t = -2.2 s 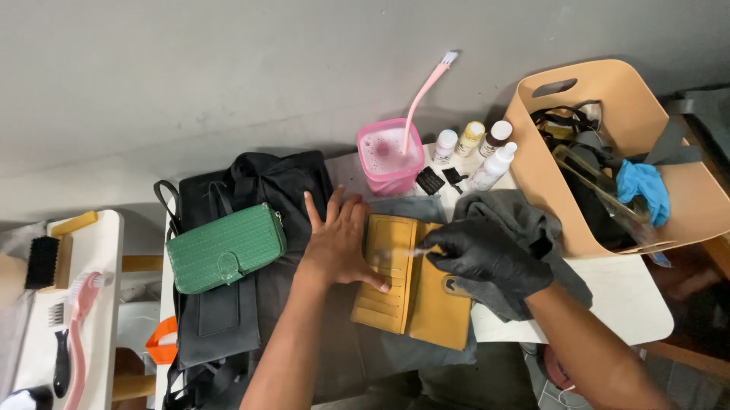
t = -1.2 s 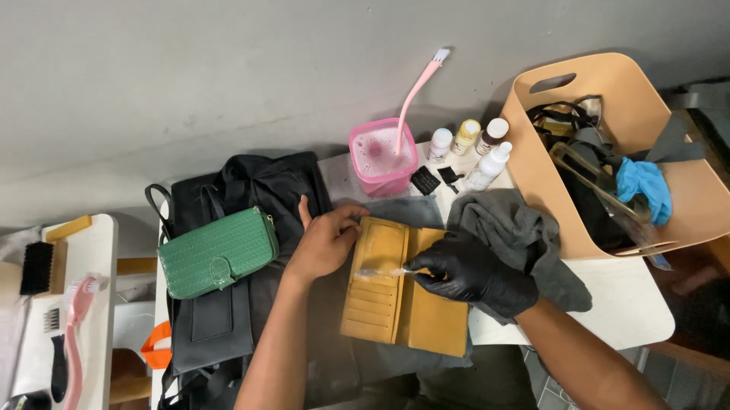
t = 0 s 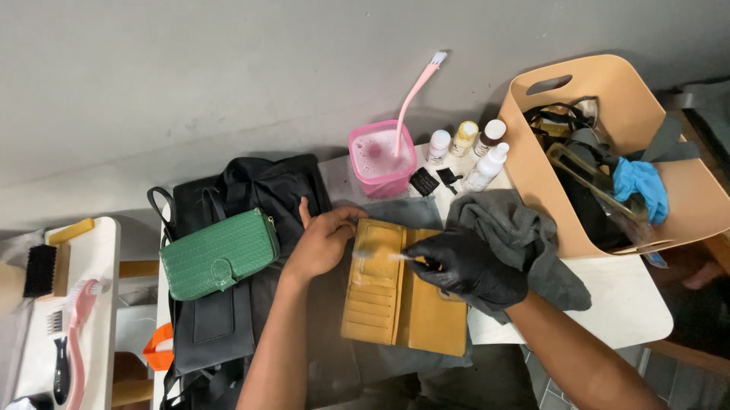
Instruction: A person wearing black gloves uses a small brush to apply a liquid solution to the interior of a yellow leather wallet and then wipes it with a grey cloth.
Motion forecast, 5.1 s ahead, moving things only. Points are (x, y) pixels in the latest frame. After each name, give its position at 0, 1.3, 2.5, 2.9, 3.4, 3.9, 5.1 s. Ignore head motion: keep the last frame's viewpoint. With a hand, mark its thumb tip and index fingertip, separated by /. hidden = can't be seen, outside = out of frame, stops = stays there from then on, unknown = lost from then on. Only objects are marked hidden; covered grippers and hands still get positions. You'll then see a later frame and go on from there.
small clear toothbrush: (395, 256) (392, 255) (404, 270) (408, 262) (407, 264) (413, 278) (424, 286)
right hand: (408, 262)/(406, 255) (410, 261)/(406, 258) (419, 274)/(413, 266) (425, 266)/(419, 258) (426, 267)/(423, 259) (432, 293)/(428, 285) (438, 299)/(437, 290)

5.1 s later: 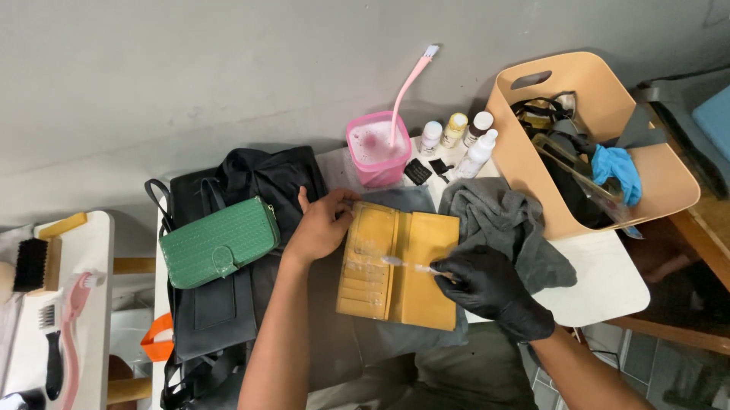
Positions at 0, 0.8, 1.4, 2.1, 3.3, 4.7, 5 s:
small clear toothbrush: (421, 268) (408, 285) (401, 295) (398, 286) (408, 159) (380, 290) (379, 280)
right hand: (435, 279)/(433, 270) (425, 286)/(425, 283) (413, 300)/(414, 295) (413, 289)/(414, 291) (426, 166)/(423, 167) (400, 295)/(390, 291) (402, 286)/(392, 284)

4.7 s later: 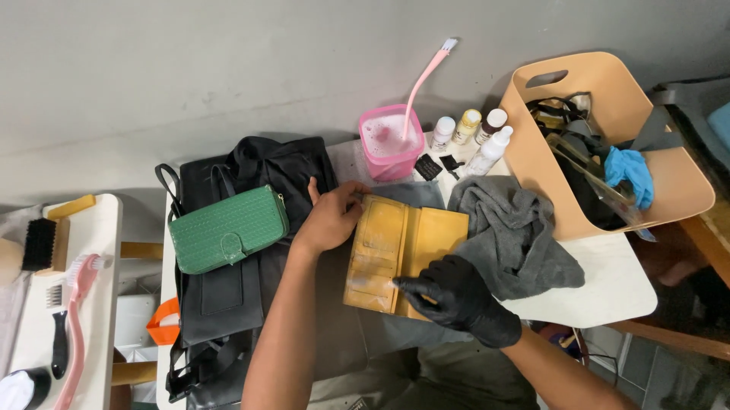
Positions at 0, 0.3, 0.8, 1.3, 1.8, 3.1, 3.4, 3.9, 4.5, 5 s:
small clear toothbrush: (388, 282) (387, 273) (386, 274) (397, 294) (401, 306) (416, 308) (422, 297) (422, 288) (407, 287) (395, 291)
right hand: (408, 288)/(398, 285) (410, 280)/(401, 277) (410, 280)/(398, 279) (417, 298)/(404, 289) (420, 309)/(411, 299) (436, 307)/(426, 296) (440, 303)/(429, 294) (439, 295)/(430, 283) (430, 292)/(420, 287) (417, 292)/(405, 287)

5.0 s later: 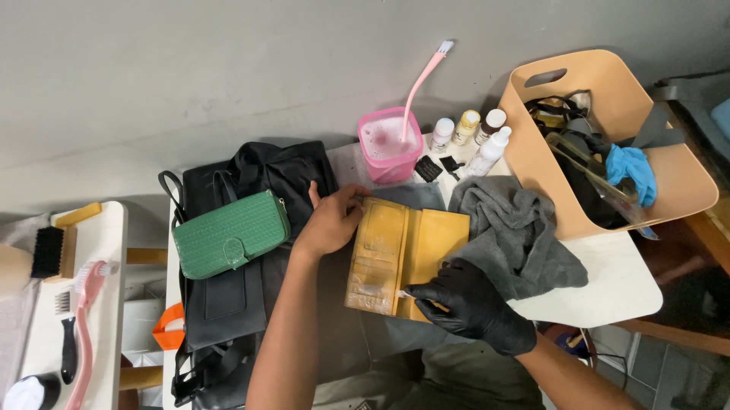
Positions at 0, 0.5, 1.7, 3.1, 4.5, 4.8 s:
small clear toothbrush: (397, 293) (391, 287) (390, 271) (417, 298) (422, 292) (424, 272)
right hand: (418, 294)/(407, 289) (411, 289)/(401, 287) (410, 278)/(407, 283) (437, 300)/(429, 293) (439, 298)/(428, 287) (440, 281)/(431, 274)

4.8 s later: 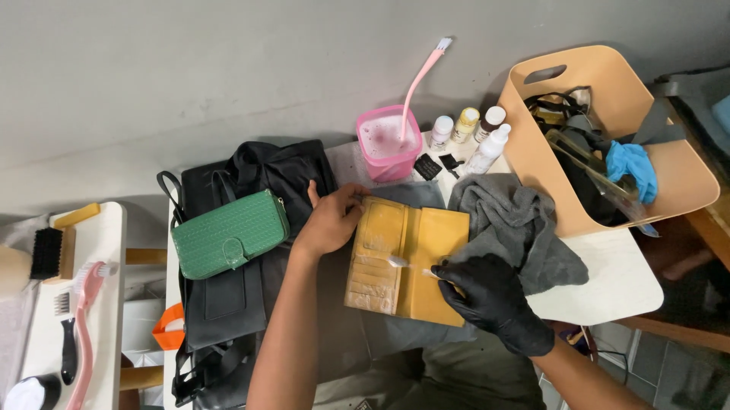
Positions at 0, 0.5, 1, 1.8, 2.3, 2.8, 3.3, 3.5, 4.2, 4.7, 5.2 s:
small clear toothbrush: (424, 270) (424, 269) (423, 264) (407, 272) (387, 287) (381, 294) (384, 285) (387, 281) (403, 300) (419, 314) (418, 313)
right hand: (441, 279)/(432, 272) (443, 277)/(433, 266) (438, 277)/(433, 266) (423, 284)/(415, 274) (406, 288)/(398, 285) (402, 291)/(406, 296) (405, 288)/(412, 290) (407, 292)/(419, 294) (425, 303)/(416, 295) (439, 318)/(432, 307) (440, 317)/(431, 307)

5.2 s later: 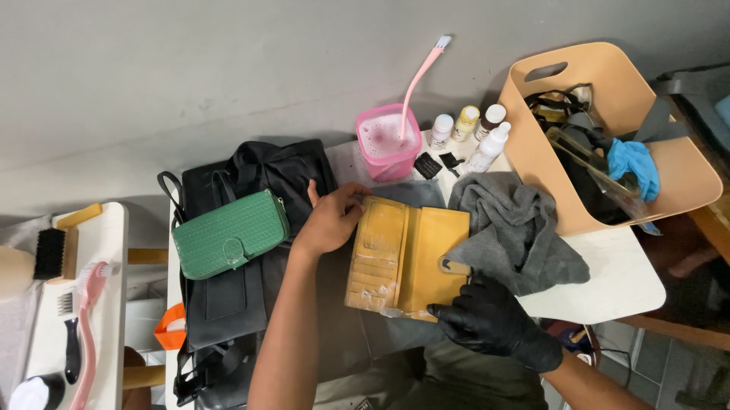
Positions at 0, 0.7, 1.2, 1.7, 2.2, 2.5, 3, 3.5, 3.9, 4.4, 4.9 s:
small clear toothbrush: (419, 313) (400, 303) (394, 292) (389, 289) (399, 261) (404, 262) (410, 263) (427, 225) (408, 143) (412, 143) (419, 132)
right hand: (440, 317)/(432, 306) (420, 305)/(411, 297) (413, 296)/(405, 288) (408, 292)/(399, 287) (419, 269)/(412, 270) (425, 274)/(417, 268) (431, 272)/(422, 263) (445, 242)/(439, 232) (417, 152)/(418, 145) (422, 157)/(419, 143) (436, 137)/(429, 136)

